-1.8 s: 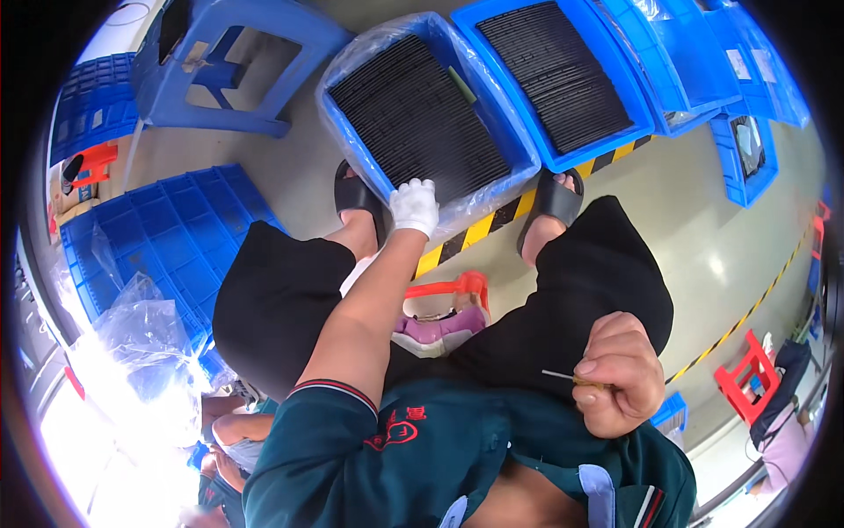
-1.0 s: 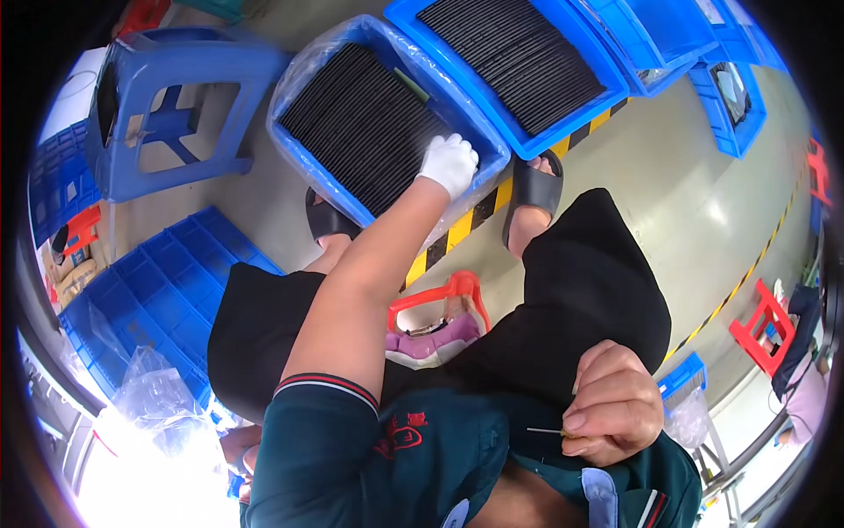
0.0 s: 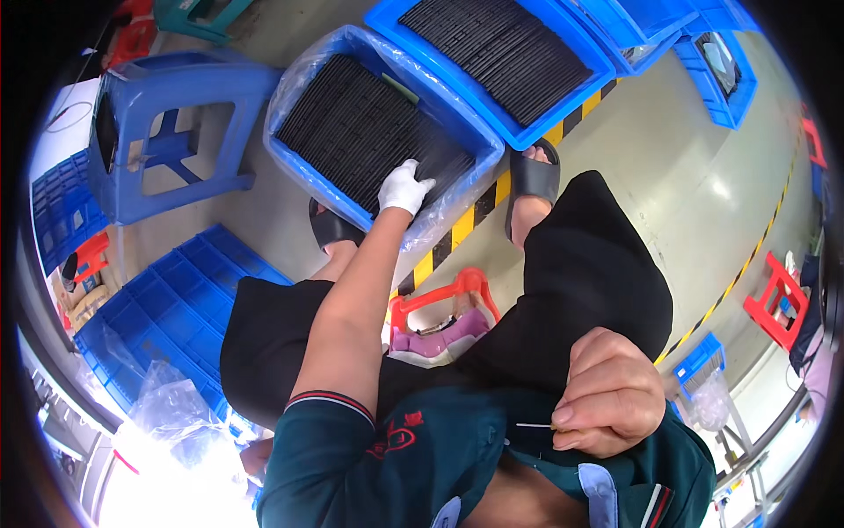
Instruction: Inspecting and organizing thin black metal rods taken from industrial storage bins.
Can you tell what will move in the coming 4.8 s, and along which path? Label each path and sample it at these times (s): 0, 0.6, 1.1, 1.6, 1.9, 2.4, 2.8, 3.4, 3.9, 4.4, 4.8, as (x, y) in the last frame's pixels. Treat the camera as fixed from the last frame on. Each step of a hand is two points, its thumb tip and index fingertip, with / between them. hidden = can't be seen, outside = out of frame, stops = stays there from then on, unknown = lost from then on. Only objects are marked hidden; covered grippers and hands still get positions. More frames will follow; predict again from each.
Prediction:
bundle of thin black rods: hidden (404, 155) (392, 210) (384, 171) (411, 150) (429, 168) (396, 167) (259, 304) (222, 347) (197, 376) (294, 302)
small metal pick tool: (549, 426) (527, 368) (478, 323) (534, 339) (556, 363) (561, 380) (558, 369) (455, 292) hidden hidden hidden
left hand: (431, 182)/(414, 164) (426, 164)/(416, 161) (367, 164)/(378, 152) (392, 150)/(397, 142) (421, 155)/(416, 150) (422, 165)/(423, 159) (398, 145)/(401, 144) (193, 287)/(192, 268) (182, 410)/(162, 382) (152, 364)/(141, 360) (292, 315)/(333, 232)
right hand: (546, 445)/(554, 416) (532, 376)/(534, 361) (486, 325)/(490, 315) (530, 341)/(537, 336) (549, 364)/(561, 358) (554, 383)/(571, 372) (546, 372)/(557, 363) (469, 300)/(462, 278) (307, 327)/(280, 260) (243, 335)/(215, 250) (228, 52)/(249, 27)

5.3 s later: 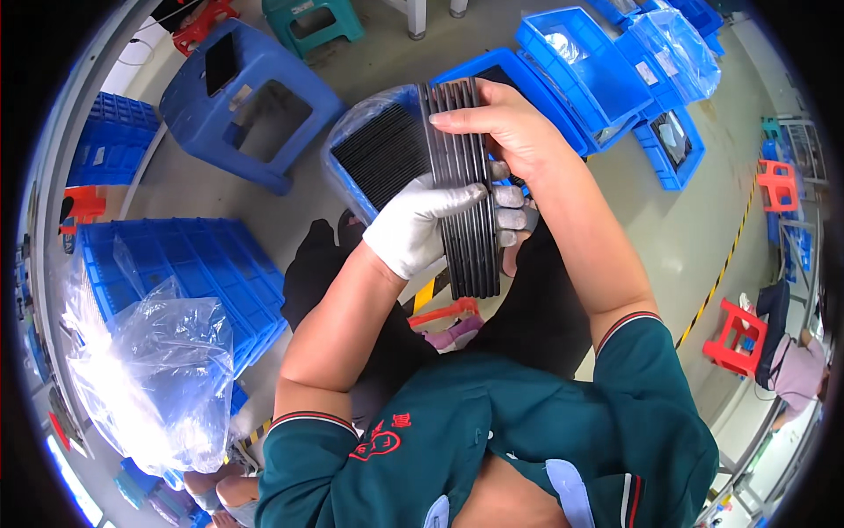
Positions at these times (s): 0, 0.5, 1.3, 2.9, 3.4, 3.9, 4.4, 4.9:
bundle of thin black rods: (463, 189) (470, 197) (468, 197) (452, 194) (447, 190) (449, 192) (428, 181) (420, 180)
small metal pick tool: hidden hidden hidden hidden hidden hidden (472, 93) (440, 128)
left hand: (481, 186)/(504, 168) (490, 196)/(519, 182) (485, 192)/(509, 177) (473, 193)/(493, 170) (464, 182)/(486, 165) (472, 193)/(487, 165) (448, 173)/(459, 146) (444, 170)/(452, 147)
right hand: (437, 120)/(431, 101) (438, 130)/(430, 105) (445, 131)/(441, 109) (437, 121)/(432, 102) (440, 115)/(432, 99) (438, 122)/(432, 101) (473, 78)/(456, 79) (442, 124)/(435, 115)

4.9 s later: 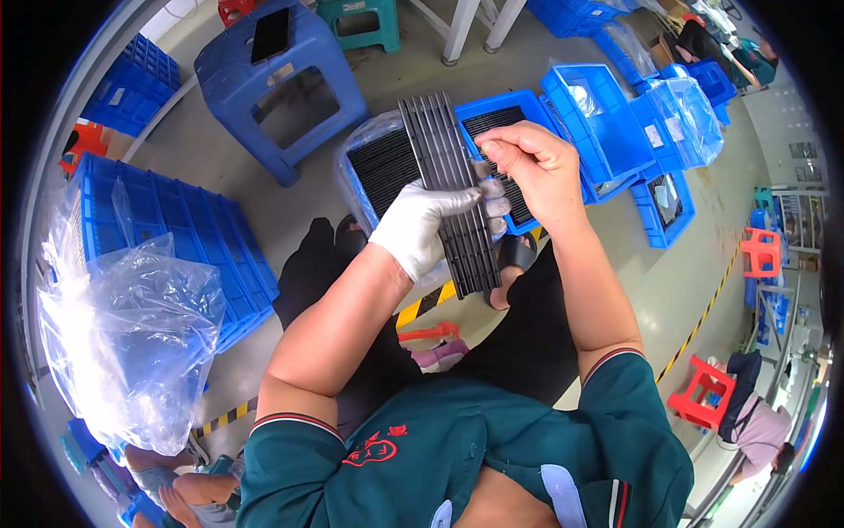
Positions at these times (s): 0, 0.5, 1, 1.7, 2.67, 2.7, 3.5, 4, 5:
small metal pick tool: (483, 150) (475, 156) (475, 153) (458, 158) (463, 153) (462, 152) (453, 155) (457, 152) (450, 154)
right hand: (486, 147)/(481, 137) (475, 152)/(481, 142) (476, 147)/(482, 139) (461, 165)/(466, 154) (471, 157)/(468, 147) (472, 155)/(469, 146) (466, 159)/(461, 150) stops

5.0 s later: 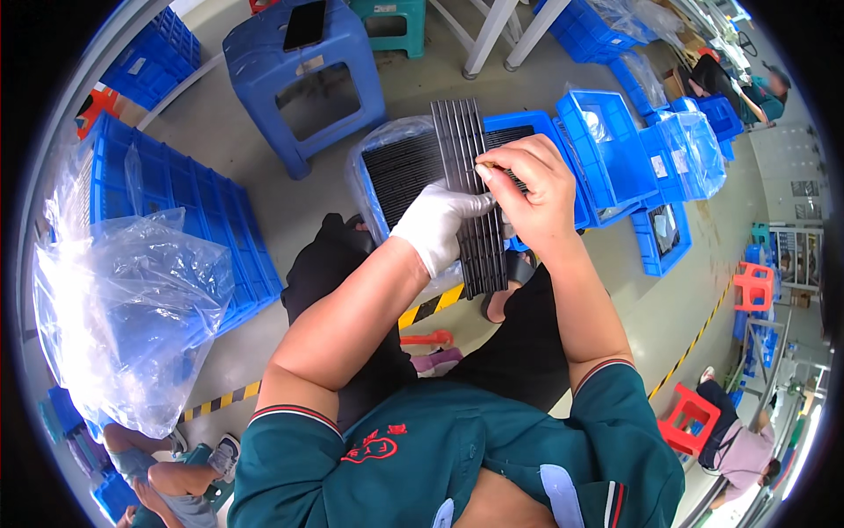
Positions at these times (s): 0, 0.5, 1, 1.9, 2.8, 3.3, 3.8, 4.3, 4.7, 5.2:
bundle of thin black rods: (471, 197) (472, 198) (473, 200) (473, 197) (449, 180) (431, 170) stops
small metal pick tool: (477, 165) (466, 176) (470, 167) (473, 164) (500, 158) (480, 172) (467, 180) (470, 175) (471, 176) (464, 180)
left hand: (490, 197)/(496, 178) (489, 200)/(493, 183) (490, 195)/(491, 183) (493, 196)/(496, 173) (465, 158)/(474, 150) (440, 140)/(452, 135) stops
right hand: (490, 169)/(488, 159) (480, 175)/(479, 167) (478, 171)/(480, 164) (480, 171)/(481, 160) (506, 165)/(508, 156) (490, 174)/(488, 165) (478, 183)/(480, 179) (478, 180)/(481, 175) (482, 178)/(481, 171) (474, 183)/(476, 179)

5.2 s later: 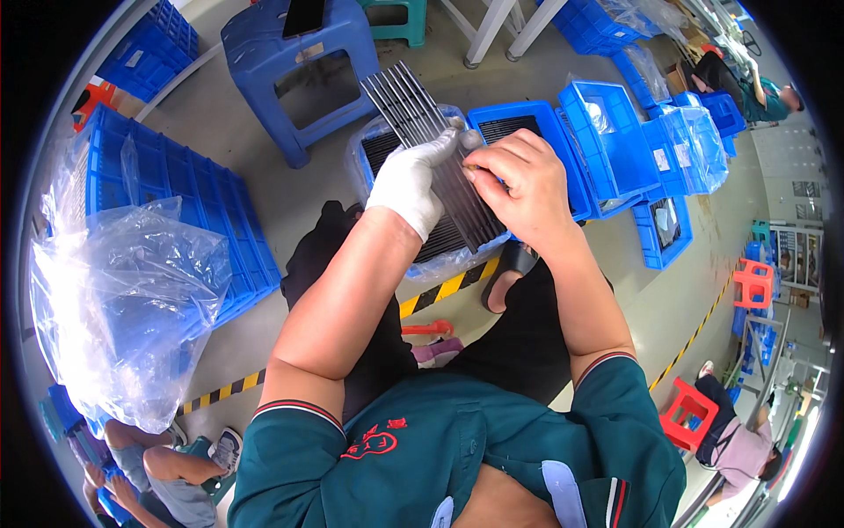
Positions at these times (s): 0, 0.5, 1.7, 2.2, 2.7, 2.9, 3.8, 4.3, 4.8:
right hand: (477, 170)/(479, 165) (480, 167)/(478, 158) (476, 168)/(474, 159) (475, 167)/(475, 163) (466, 176)/(464, 169) (464, 177)/(465, 169) (459, 184)/(453, 176) (462, 180)/(462, 173) (471, 175)/(470, 168)

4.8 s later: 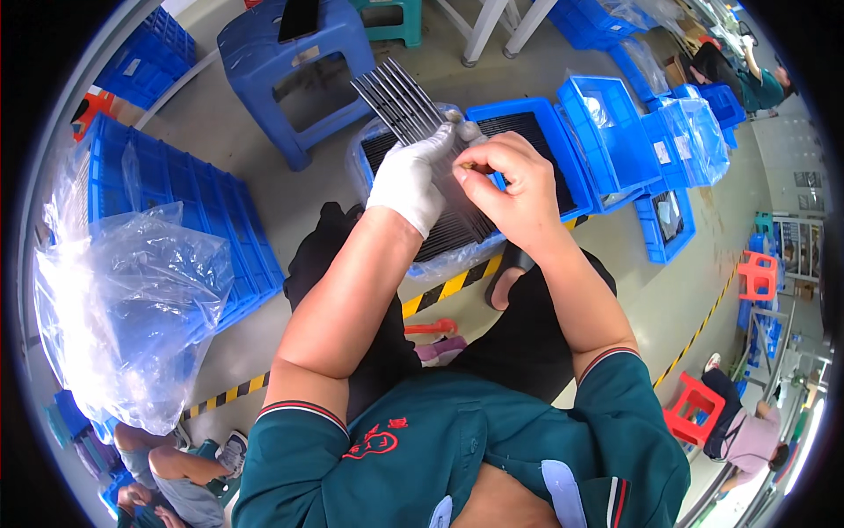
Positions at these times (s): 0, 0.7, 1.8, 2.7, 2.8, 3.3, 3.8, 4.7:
bundle of thin black rods: (427, 153) (430, 154) (517, 183) (536, 201) (540, 200) (539, 196) hidden hidden
small metal pick tool: (456, 166) hidden (584, 300) (621, 294) (623, 293) (624, 294) (613, 305) (580, 292)
left hand: (448, 123)/(454, 118) (444, 128)/(456, 121) (534, 186)/(529, 187) (540, 214)/(536, 211) (541, 211)/(538, 207) (538, 209)/(535, 199) (542, 212)/(542, 200) (410, 183)/(412, 160)
right hand: (468, 171)/(467, 163) (457, 181)/(455, 171) (584, 311)/(594, 298) (625, 302)/(624, 291) (628, 301)/(625, 291) (631, 299)/(623, 294) (613, 304)/(613, 306) (580, 301)/(581, 285)

